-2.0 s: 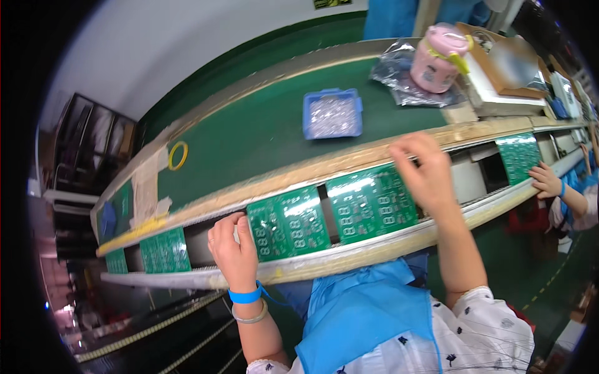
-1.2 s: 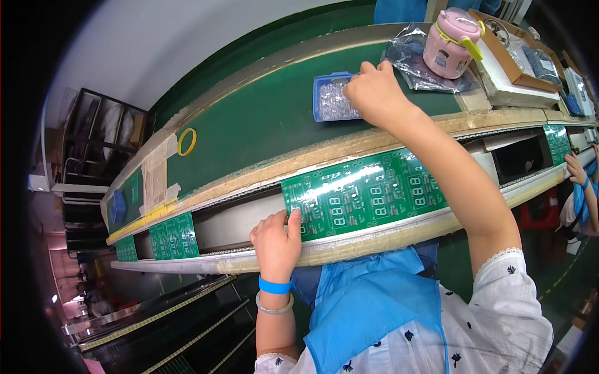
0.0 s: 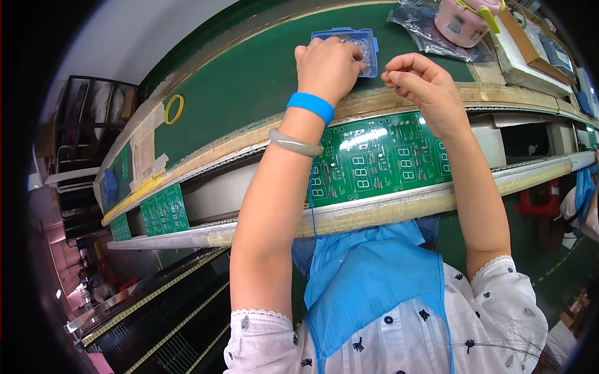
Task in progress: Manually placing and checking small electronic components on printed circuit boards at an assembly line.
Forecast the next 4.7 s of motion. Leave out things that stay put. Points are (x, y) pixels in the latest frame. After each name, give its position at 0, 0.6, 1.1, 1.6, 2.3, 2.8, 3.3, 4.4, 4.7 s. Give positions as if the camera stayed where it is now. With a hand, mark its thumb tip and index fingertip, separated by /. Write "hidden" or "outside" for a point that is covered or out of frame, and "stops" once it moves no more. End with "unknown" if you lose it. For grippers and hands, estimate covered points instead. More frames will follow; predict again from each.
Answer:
small clear LED: (384, 75) (384, 91) (356, 140) (354, 145) (351, 151) (369, 121) (396, 75) (361, 129) (360, 129)
small clear LED: hidden (357, 46) (315, 62) (311, 102) (322, 112) (339, 124) (334, 128) (344, 128) (347, 129)
left hand: (360, 63)/(355, 58) (353, 50)/(348, 45) (309, 65)/(313, 61) (302, 105)/(307, 95) (319, 115)/(320, 107) (333, 127)/(335, 120) (331, 132)/(333, 127) (340, 133)/(339, 128) (343, 134)/(343, 128)
right hand: (394, 74)/(386, 67) (391, 90)/(375, 82) (367, 141)/(362, 134) (351, 199)/(349, 195) (366, 158)/(358, 151) (376, 123)/(370, 118) (405, 77)/(395, 69) (376, 132)/(369, 128) (371, 133)/(369, 129)

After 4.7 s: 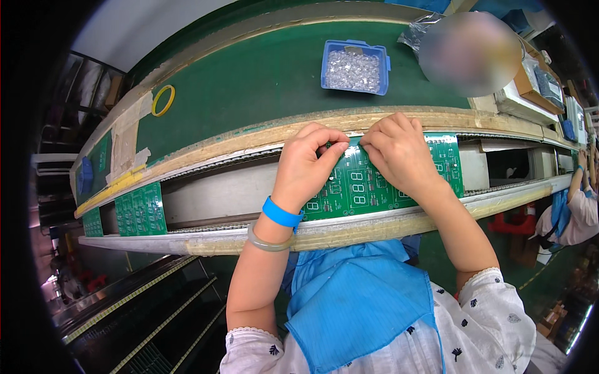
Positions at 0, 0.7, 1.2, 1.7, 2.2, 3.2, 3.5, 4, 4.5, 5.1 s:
small clear LED: hidden hidden hidden hidden hidden hidden hidden hidden (361, 63) (361, 98)
small clear LED: hidden hidden hidden hidden hidden hidden hidden hidden (343, 66) (337, 105)
right hand: (371, 149)/(369, 145) (381, 143)/(380, 130) (382, 140)/(381, 130) (383, 140)/(381, 129) (383, 138)/(381, 129) (369, 72)/(367, 67) (365, 72)/(363, 71) (358, 67)/(358, 64) (369, 70)/(363, 60) (368, 102)/(361, 93)

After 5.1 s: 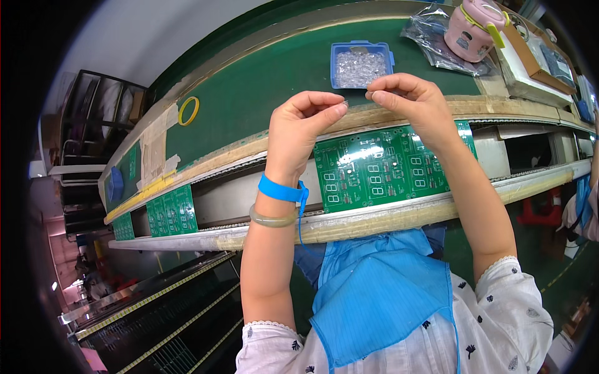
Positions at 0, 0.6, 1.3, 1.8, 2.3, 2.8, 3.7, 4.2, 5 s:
small clear LED: (369, 93) (373, 109) (369, 140) (368, 139) (370, 138) (369, 140) (366, 139) hidden hidden
small clear LED: (346, 103) (347, 117) (347, 127) (346, 124) (346, 124) (346, 127) (351, 131) (357, 135) (361, 142)
left hand: (342, 107)/(339, 97) (341, 121)/(342, 112) (343, 132)/(345, 123) (345, 130)/(344, 119) (342, 130)/(342, 120) (342, 131)/(343, 121) (347, 137)/(348, 127) (355, 141)/(355, 131) (353, 144)/(359, 136)
right hand: (375, 97)/(369, 89) (378, 110)/(374, 105) (375, 142)/(376, 136) (376, 141)/(378, 137) (377, 139)/(378, 136) (376, 141)/(378, 138) (375, 141)/(377, 137) (375, 135)/(379, 130) (383, 126)/(386, 123)

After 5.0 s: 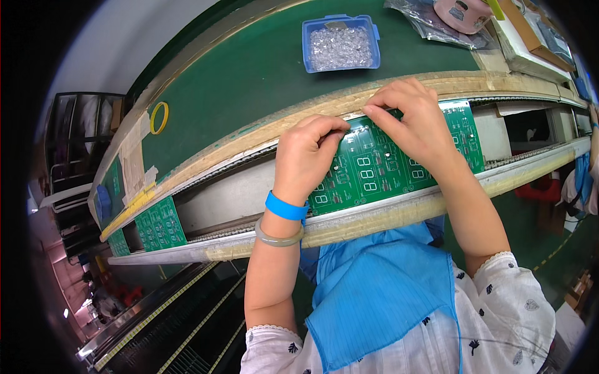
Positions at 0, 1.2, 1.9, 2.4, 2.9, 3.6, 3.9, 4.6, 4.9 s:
small clear LED: hidden hidden hidden hidden (340, 32) (321, 128) (319, 128) (322, 138) (321, 138)
small clear LED: hidden hidden hidden hidden (332, 34) (291, 123) (293, 128) (298, 132) (300, 134)
left hand: (339, 134)/(344, 124) (338, 132)/(350, 117) (343, 130)/(344, 118) (331, 48)/(331, 46) (326, 38)/(329, 34) (285, 131)/(287, 118) (286, 133)/(288, 124) (292, 138)/(293, 125) (294, 140)/(295, 127)
right hand: (371, 112)/(374, 107) (373, 109)/(375, 106) (374, 100)/(375, 93) (356, 42)/(359, 43) (345, 36)/(338, 33) (326, 129)/(318, 122) (324, 131)/(319, 123) (334, 138)/(325, 133) (333, 138)/(325, 134)

